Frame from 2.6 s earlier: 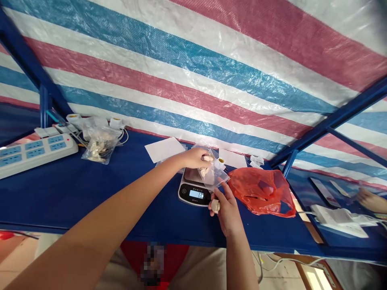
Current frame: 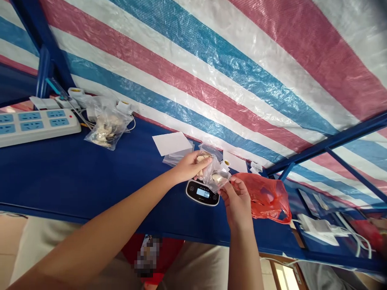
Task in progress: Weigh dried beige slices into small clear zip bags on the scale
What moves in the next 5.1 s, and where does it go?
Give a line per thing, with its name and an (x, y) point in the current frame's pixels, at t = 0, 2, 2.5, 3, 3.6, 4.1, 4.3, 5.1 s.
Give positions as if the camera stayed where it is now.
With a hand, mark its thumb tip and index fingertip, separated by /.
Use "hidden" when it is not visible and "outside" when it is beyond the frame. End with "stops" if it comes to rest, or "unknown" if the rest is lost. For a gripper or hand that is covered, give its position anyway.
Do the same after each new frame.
clear zip bag with beige slices: (216, 176) (214, 174) (213, 171) (210, 166) (208, 170) stops
left hand: (214, 159)/(208, 162) (213, 173)/(215, 165) (206, 160)/(210, 159) (203, 150)/(205, 151) (186, 144)/(186, 147) (188, 142)/(177, 149) (185, 143)/(172, 150) (182, 153)/(181, 158)
right hand: (225, 179)/(231, 180) (230, 161)/(225, 167) (237, 162)/(232, 163) unknown

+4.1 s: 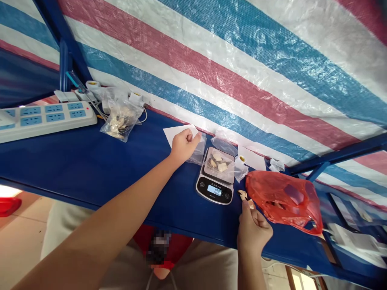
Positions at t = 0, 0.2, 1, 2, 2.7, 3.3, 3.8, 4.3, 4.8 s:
clear zip bag with beige slices: (221, 165) (221, 165) (221, 165) (233, 160) (221, 162) stops
left hand: (199, 135)/(187, 142) (196, 136)/(182, 143) (193, 147)/(191, 151) (193, 145)/(193, 149) (193, 145)/(194, 150) (200, 138)/(194, 142) (200, 140)/(189, 147) (191, 146)/(191, 151) (196, 139)/(196, 147)
right hand: (244, 202)/(252, 227) (242, 200)/(251, 224) (241, 199)/(245, 210) (253, 143)/(251, 144) (243, 167)/(244, 168) (238, 199)/(249, 224) (241, 205)/(236, 211) (241, 215)/(242, 219) (239, 211)/(236, 214)

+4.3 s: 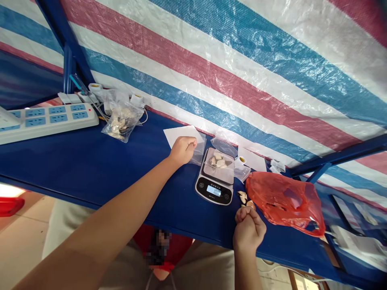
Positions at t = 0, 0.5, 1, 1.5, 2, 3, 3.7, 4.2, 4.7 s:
left hand: (190, 147)/(190, 151) (196, 139)/(195, 147) (197, 138)/(194, 147) (197, 138)/(196, 144) (197, 138)/(197, 137) (196, 138)/(197, 137) (196, 138)/(197, 138) stops
right hand: (241, 216)/(241, 220) (238, 211)/(236, 214) (238, 210)/(235, 213) (240, 208)/(240, 210) (248, 202)/(248, 205) (243, 201)/(244, 204) (244, 201)/(244, 204) (257, 208)/(258, 210) (240, 198)/(238, 190)

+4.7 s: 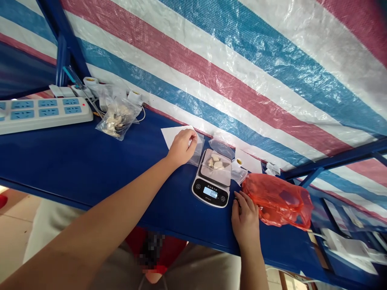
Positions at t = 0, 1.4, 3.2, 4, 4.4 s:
empty clear zip bag: hidden hidden (274, 283) (236, 257) (232, 256)
right hand: (237, 200)/(234, 192) (186, 132)/(181, 130) unknown

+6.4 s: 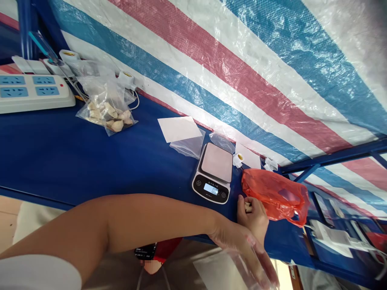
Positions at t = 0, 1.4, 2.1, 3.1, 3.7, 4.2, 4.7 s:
handful of dried beige slices: (248, 206) (258, 208) (261, 208) (262, 208) (264, 209) (259, 207) (249, 208)
right hand: (240, 196)/(242, 204) (244, 196)/(252, 204) (247, 197)/(255, 205) (249, 196)/(252, 201) (249, 197)/(254, 200) (247, 196)/(252, 201) (243, 197)/(245, 201)

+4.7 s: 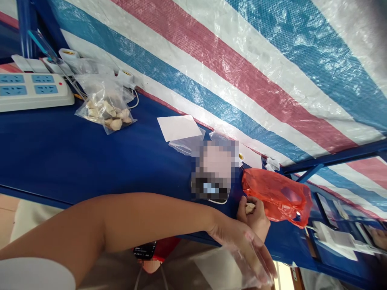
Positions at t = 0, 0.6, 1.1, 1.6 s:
empty clear zip bag: (230, 268) (234, 260) (236, 254) (233, 254)
handful of dried beige slices: (250, 208) (315, 243) (286, 234) (281, 243)
left hand: (260, 288)/(273, 282) (253, 287)/(271, 266) (262, 283)/(270, 260) (260, 277)/(268, 255)
right hand: (244, 197)/(246, 201) (291, 215)/(292, 222) (264, 215)/(268, 218) (258, 225)/(262, 228)

